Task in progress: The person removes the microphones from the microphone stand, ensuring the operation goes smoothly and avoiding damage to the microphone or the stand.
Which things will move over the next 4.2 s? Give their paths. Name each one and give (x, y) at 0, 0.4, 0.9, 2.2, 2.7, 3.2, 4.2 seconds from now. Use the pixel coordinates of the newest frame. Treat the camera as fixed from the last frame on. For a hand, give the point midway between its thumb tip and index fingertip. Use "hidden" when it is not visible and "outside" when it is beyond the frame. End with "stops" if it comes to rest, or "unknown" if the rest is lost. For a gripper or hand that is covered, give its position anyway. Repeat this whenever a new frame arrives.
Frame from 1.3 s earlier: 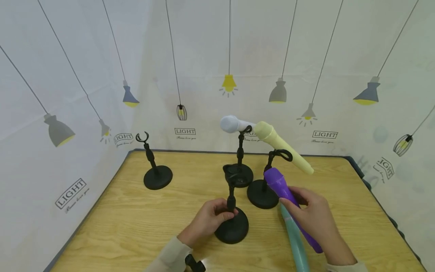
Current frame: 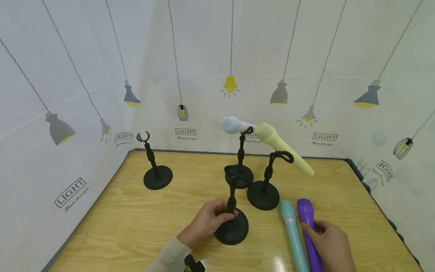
right hand: (305, 219) (303, 224) (305, 222) (271, 201) (239, 198) (231, 198) (228, 197)

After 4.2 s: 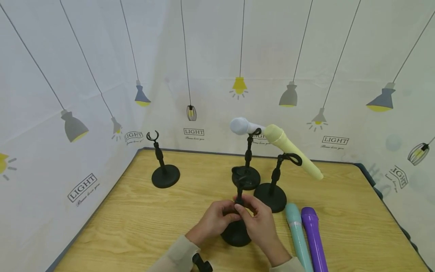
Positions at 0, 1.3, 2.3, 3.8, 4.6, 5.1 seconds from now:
black microphone stand with loop clip: (239, 205) (239, 207) (233, 202) (202, 172) (190, 162) (188, 160)
left hand: (242, 209) (243, 210) (237, 205) (207, 176) (196, 167) (194, 165)
right hand: (234, 197) (242, 199) (239, 198) (213, 184) (207, 182) (206, 183)

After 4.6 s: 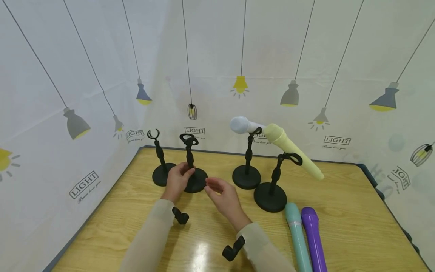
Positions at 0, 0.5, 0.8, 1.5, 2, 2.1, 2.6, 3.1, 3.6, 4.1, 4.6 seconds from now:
pale yellow microphone: (292, 150) (292, 150) (292, 150) (292, 150) (292, 150) (292, 150) (292, 150) (292, 150) (292, 150) (291, 150) (284, 155)
black microphone stand with loop clip: (276, 175) (276, 175) (276, 175) (276, 175) (276, 175) (276, 175) (276, 175) (276, 175) (276, 175) (275, 177) (269, 183)
left hand: (196, 165) (194, 164) (193, 166) (209, 175) (235, 181) (239, 182) (259, 181) (271, 179) (275, 179) (275, 181) (270, 188)
right hand: (207, 181) (206, 181) (209, 182) (227, 180) (248, 177) (252, 176) (269, 177) (288, 176) (296, 176) (301, 170) (300, 163)

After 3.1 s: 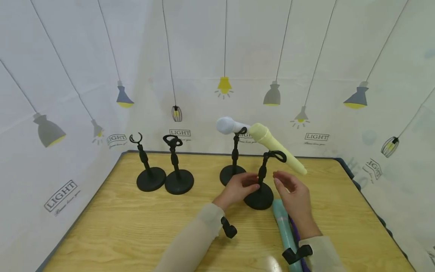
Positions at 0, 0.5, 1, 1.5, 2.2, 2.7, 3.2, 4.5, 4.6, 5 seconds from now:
pale yellow microphone: (276, 147) (276, 147) (275, 148) (269, 153) (264, 163) (261, 169) (257, 174) (251, 173) (250, 172) (243, 169)
black microphone stand with loop clip: (262, 173) (262, 173) (262, 175) (256, 181) (251, 191) (249, 197) (247, 203) stops
left hand: (258, 177) (262, 177) (261, 179) (257, 186) (252, 195) (250, 201) (248, 206) (250, 210) stops
right hand: (273, 173) (282, 173) (286, 167) (284, 161) (268, 164) (259, 168) (253, 174) (247, 172) (245, 171) (240, 169)

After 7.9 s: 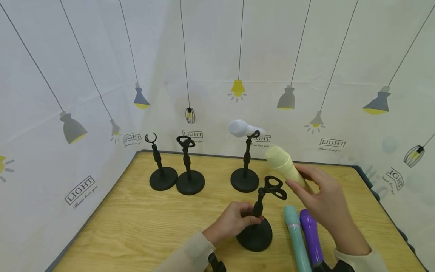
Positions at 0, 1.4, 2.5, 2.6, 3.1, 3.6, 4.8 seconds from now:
pale yellow microphone: (296, 177) (325, 233) (323, 244) stops
right hand: (287, 174) (318, 214) (317, 230) (317, 230) (321, 229) (307, 217) (252, 200)

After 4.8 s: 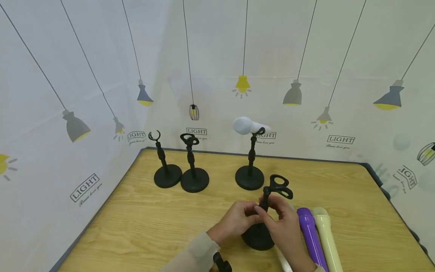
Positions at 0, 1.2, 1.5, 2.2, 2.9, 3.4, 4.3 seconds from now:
black microphone stand with loop clip: (264, 207) (263, 207) (264, 208) (263, 208) (258, 207) (241, 204) (197, 192)
left hand: (264, 210) (263, 211) (264, 211) (266, 211) (261, 210) (246, 206) (204, 193)
right hand: (257, 199) (254, 199) (258, 200) (263, 202) (258, 201) (248, 201) (225, 198)

